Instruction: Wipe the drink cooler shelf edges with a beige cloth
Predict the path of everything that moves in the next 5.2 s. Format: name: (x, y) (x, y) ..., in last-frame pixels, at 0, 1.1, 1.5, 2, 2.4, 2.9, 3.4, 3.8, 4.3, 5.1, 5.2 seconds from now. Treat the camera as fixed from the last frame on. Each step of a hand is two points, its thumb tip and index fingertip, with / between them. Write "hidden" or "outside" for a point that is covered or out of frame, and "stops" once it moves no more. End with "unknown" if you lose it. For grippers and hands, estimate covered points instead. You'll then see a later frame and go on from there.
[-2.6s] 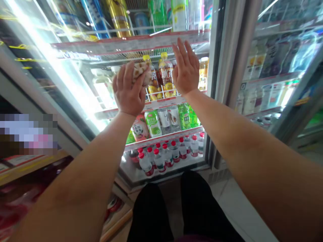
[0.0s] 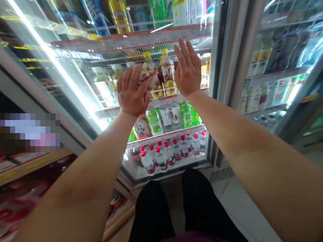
beige cloth: (147, 75) (141, 73) (144, 76) (144, 71) (141, 72) (136, 70) (126, 72) (128, 67) (145, 36) (127, 41) (120, 40)
left hand: (148, 89)/(152, 75) (147, 91)/(148, 75) (147, 90)/(150, 74) (141, 87)/(147, 70) (142, 85)/(147, 67) (135, 84)/(134, 62) (130, 82)/(117, 57) (130, 85)/(109, 55) (126, 82)/(121, 61) (83, 54)/(56, 16) (86, 57)/(61, 19)
right hand: (179, 68)/(172, 45) (180, 71)/(172, 49) (179, 71)/(174, 51) (179, 72)/(174, 51) (179, 71)/(174, 51) (179, 71)/(174, 51) (142, 87)/(129, 74) (130, 78)/(118, 63) (155, 41)/(144, 30) (136, 52)/(121, 40) (131, 51)/(114, 33)

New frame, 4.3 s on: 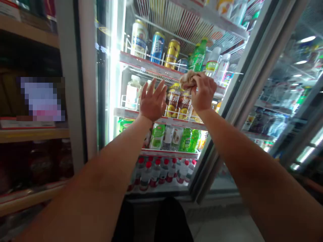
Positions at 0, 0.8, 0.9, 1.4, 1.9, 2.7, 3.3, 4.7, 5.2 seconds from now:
beige cloth: (191, 81) (179, 78) (176, 77) (182, 44) (177, 50) (190, 49) (180, 53) (189, 55) (174, 60)
left hand: (165, 100)/(169, 86) (148, 73)/(148, 50) (148, 75)/(150, 52) (147, 76)/(151, 53) (147, 76)/(150, 54) (146, 72)/(148, 54) (150, 63)/(152, 41) (146, 66)/(149, 47) (147, 67)/(149, 48)
right hand: (197, 86)/(191, 77) (182, 86)/(175, 76) (180, 85)/(174, 71) (179, 59)/(172, 46) (173, 61)/(171, 44) (186, 58)/(186, 43) (177, 62)/(175, 49) (184, 62)/(183, 50) (174, 68)/(172, 55)

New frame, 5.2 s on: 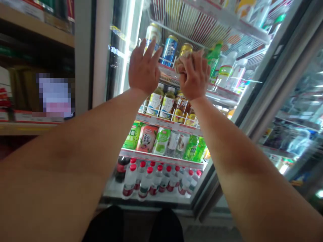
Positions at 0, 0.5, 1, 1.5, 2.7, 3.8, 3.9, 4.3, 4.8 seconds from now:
beige cloth: (187, 62) (200, 60) (195, 63) (198, 62) (228, 73) (225, 74) (221, 77) stops
right hand: (186, 70)/(185, 56) (193, 68)/(193, 56) (191, 72)/(191, 58) (197, 73)/(194, 58) (222, 82)/(226, 68) (221, 84)/(224, 71) (217, 84)/(220, 71) stops

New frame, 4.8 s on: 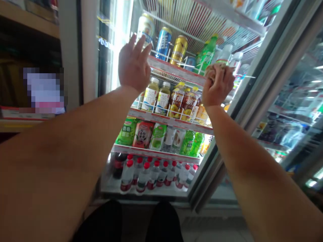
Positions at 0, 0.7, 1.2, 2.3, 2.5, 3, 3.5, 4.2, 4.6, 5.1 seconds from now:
beige cloth: (216, 72) (213, 73) (214, 73) (213, 74) (213, 74) (212, 75) (212, 74) (211, 77) (210, 79) (210, 72)
left hand: (151, 64)/(152, 45) (148, 67)/(151, 47) (151, 67)/(151, 47) (148, 68)/(151, 49) (146, 70)/(150, 49) (148, 69)/(150, 50) (143, 73)/(149, 53) (144, 73)/(149, 54) stops
right hand: (211, 80)/(215, 66) (208, 82)/(211, 67) (208, 83)/(211, 68) (208, 83)/(212, 69) (207, 84)/(211, 70) (207, 85)/(209, 70) (208, 84)/(210, 69) (206, 86)/(209, 72) (205, 85)/(207, 75) (206, 78)/(208, 65)

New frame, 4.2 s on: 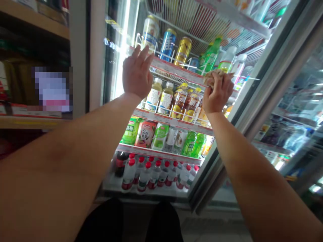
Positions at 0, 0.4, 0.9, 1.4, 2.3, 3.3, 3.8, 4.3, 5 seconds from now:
beige cloth: (215, 78) (214, 80) (214, 73) (215, 70) (215, 71) (213, 76) (210, 81) (215, 81) (207, 82)
left hand: (149, 74)/(154, 55) (152, 74)/(155, 55) (151, 75)/(155, 56) (151, 76)/(156, 55) (155, 76)/(156, 56) (154, 77)/(153, 59) (148, 82)/(153, 64) (162, 75)/(165, 57) (170, 82)/(175, 65)
right hand: (210, 87)/(213, 73) (209, 86)/(211, 76) (210, 79)/(212, 67) (210, 81)/(214, 64) (210, 82)/(213, 67) (208, 86)/(210, 73) (206, 92)/(208, 79) (211, 91)/(214, 78) (203, 93)/(204, 79)

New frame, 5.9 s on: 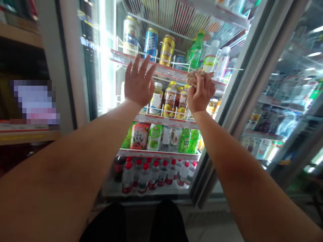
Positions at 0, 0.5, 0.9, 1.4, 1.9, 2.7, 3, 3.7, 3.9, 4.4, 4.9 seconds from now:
beige cloth: (198, 79) (187, 84) (189, 83) (191, 83) (191, 83) (191, 84) (192, 84) (194, 83) (191, 85) stops
left hand: (155, 82)/(158, 66) (155, 83)/(157, 66) (153, 83)/(157, 66) (153, 84)/(156, 67) (153, 86)/(155, 70) (151, 91)/(155, 74) (151, 91)/(155, 74) stops
right hand: (193, 89)/(194, 75) (186, 92)/(185, 78) (187, 92)/(186, 78) (189, 92)/(189, 78) (189, 92)/(189, 79) (188, 94)/(188, 80) (189, 93)/(190, 79) (190, 93)/(191, 79) (188, 94)/(189, 80) stops

